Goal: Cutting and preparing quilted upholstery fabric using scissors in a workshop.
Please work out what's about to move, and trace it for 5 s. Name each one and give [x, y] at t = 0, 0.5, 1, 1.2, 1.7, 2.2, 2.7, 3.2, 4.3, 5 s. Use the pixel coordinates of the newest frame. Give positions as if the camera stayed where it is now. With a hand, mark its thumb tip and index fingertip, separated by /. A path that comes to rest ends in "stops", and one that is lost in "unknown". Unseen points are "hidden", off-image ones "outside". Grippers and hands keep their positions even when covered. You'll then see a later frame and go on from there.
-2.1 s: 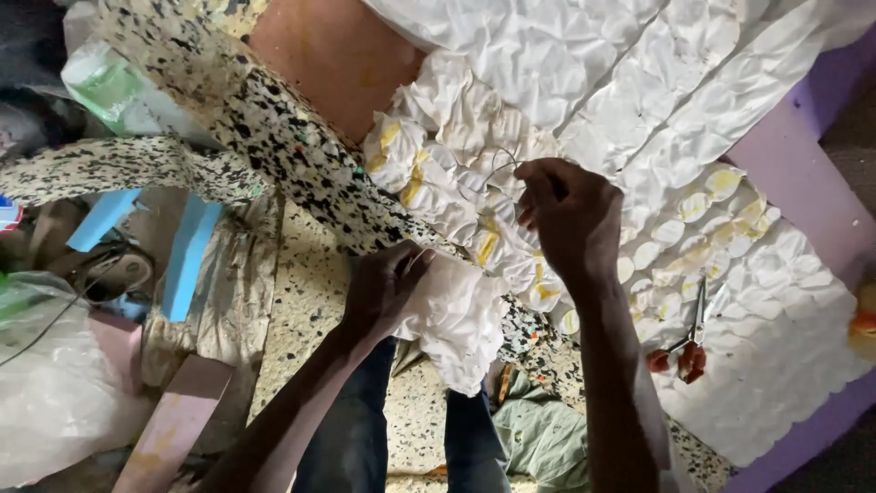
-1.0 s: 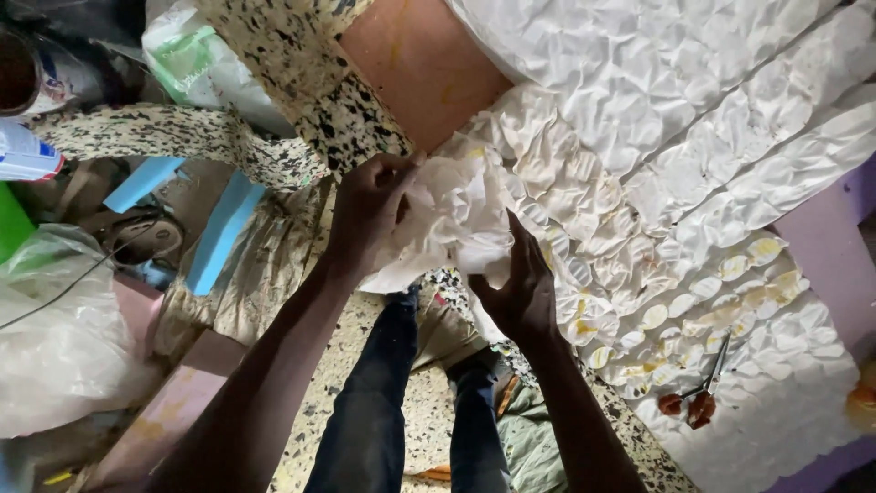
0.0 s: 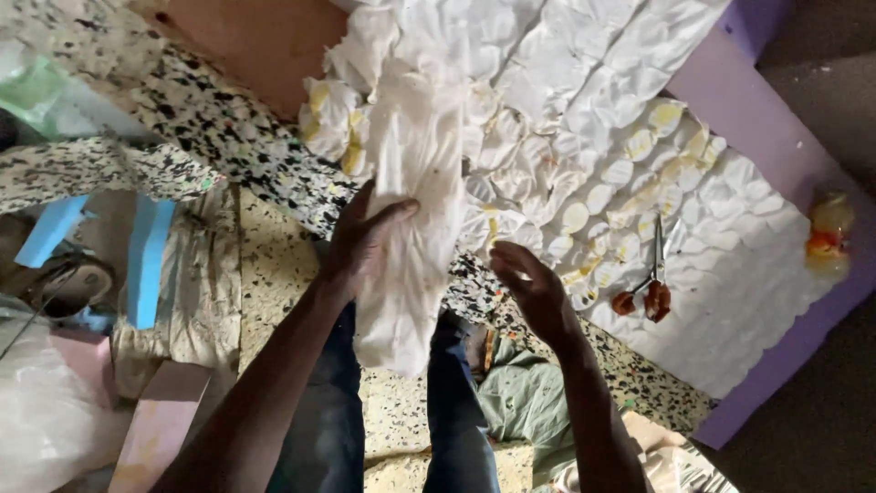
orange-handled scissors: [653, 278] [653, 278] [659, 277] [655, 273] [588, 285] [587, 282] [563, 337] [502, 310] [474, 289] [443, 283]
white quilted fabric strip: [411, 212] [498, 175] [503, 197] [501, 191] [494, 186] [488, 190] [473, 192] [479, 214] [438, 230] [429, 222]
left hand: [414, 208]/[388, 178] [461, 204]/[513, 154] [489, 230]/[500, 190] [482, 221]/[502, 184] [473, 222]/[501, 175] [477, 223]/[492, 159] [455, 217]/[464, 159] [457, 253]/[474, 184] [408, 273]/[411, 208] [387, 293]/[380, 212]
right hand: [488, 265]/[491, 245] [624, 311]/[641, 300] [645, 312]/[666, 303] [632, 310]/[658, 304] [563, 308]/[569, 318] [551, 289]/[562, 303] [541, 372]/[539, 359] [499, 324]/[483, 333] [476, 315]/[475, 318] [448, 304]/[446, 314]

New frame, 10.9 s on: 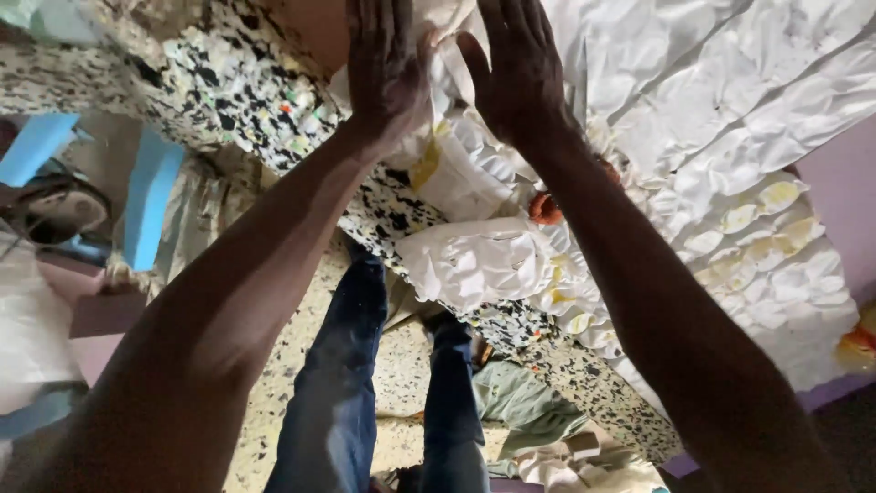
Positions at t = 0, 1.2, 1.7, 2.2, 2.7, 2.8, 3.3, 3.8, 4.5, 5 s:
small white fabric piece: [441, 48] hidden [344, 15] [295, 0] outside hidden hidden hidden hidden hidden

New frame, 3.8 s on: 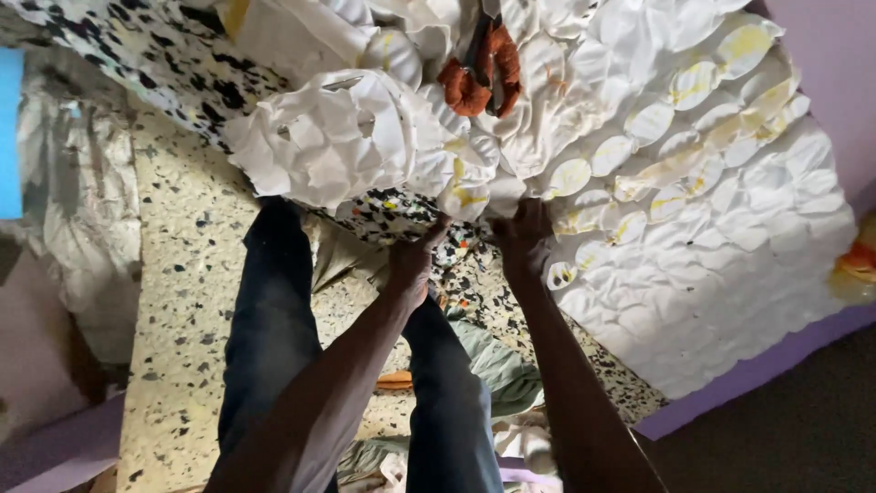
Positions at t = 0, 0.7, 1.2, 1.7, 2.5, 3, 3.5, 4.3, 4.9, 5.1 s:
white quilted fabric strip: [335, 137] [335, 137] [335, 137] [335, 137] [335, 137] [335, 137] [335, 137] [335, 137] [335, 137] [340, 95]
left hand: [456, 218]/[439, 241] [452, 219]/[435, 251] [475, 228]/[455, 215] [553, 195]/[580, 129] [544, 189]/[572, 136] [541, 176]/[535, 86] [550, 173]/[551, 86] [534, 166]/[543, 81] [299, 163]/[271, 65] [309, 171]/[218, 20]
right hand: [487, 215]/[517, 215] [443, 170]/[462, 165] [456, 195]/[476, 171] [570, 207]/[636, 181] [535, 173]/[595, 151] [647, 240]/[697, 234] [652, 245]/[704, 237] [582, 181]/[648, 165] [565, 174]/[630, 164] [542, 179]/[601, 166]

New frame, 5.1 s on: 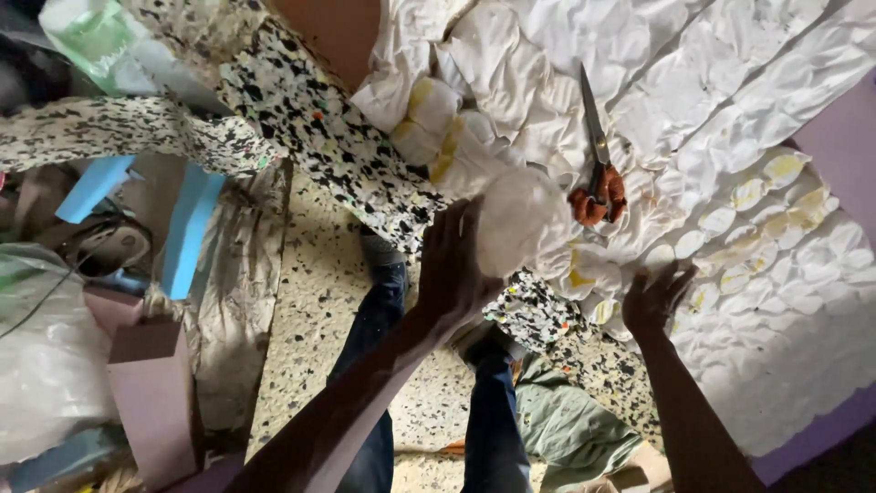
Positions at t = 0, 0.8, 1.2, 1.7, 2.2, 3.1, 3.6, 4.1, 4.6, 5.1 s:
white quilted fabric strip: [517, 222] [539, 143] [548, 143] [735, 283] [681, 265] stops
left hand: [508, 275]/[479, 195] [532, 227]/[530, 139] [535, 218]/[531, 142] [690, 352]/[722, 277] [653, 284]/[676, 239] [691, 313]/[707, 263] [624, 286]/[648, 245] [650, 294]/[668, 257] [682, 322]/[696, 260] [677, 322]/[697, 263]
right hand: [641, 266]/[683, 254] [579, 272]/[628, 249] [627, 302]/[703, 305] [643, 319]/[720, 314] [713, 323]/[770, 323] [709, 320]/[765, 318] [779, 361]/[816, 373] [777, 364]/[815, 376] [777, 365]/[801, 370] [778, 356]/[777, 355]

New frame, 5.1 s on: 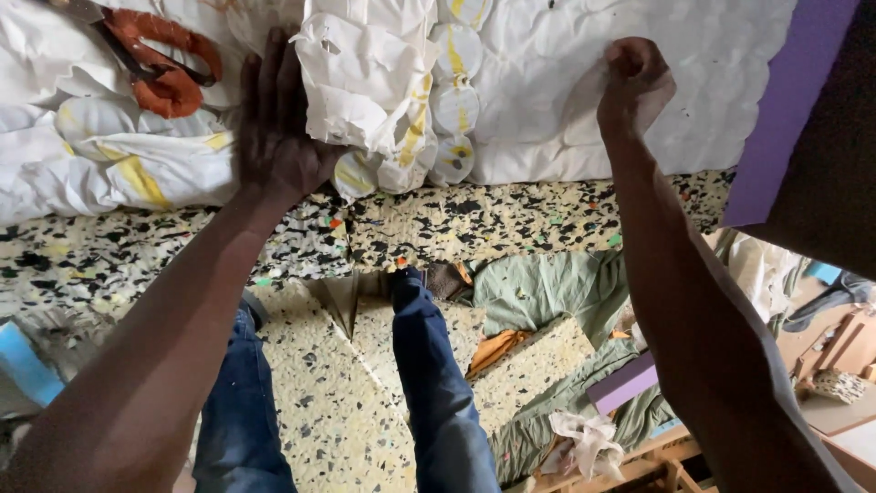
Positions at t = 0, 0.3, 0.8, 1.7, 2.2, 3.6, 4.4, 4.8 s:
tiny dark metal piece: [622, 50] [626, 54] [607, 97] [568, 183] [529, 173] hidden hidden hidden
left hand: [362, 145]/[304, 47] [377, 135]/[321, 47] [375, 138]/[315, 60] [377, 137]/[332, 63] [359, 153]/[318, 116] outside outside outside
right hand: [617, 50]/[612, 49] [635, 50]/[617, 53] [605, 159]/[592, 169] [561, 196]/[564, 181] [521, 183]/[528, 168] outside/[11, 434] outside outside

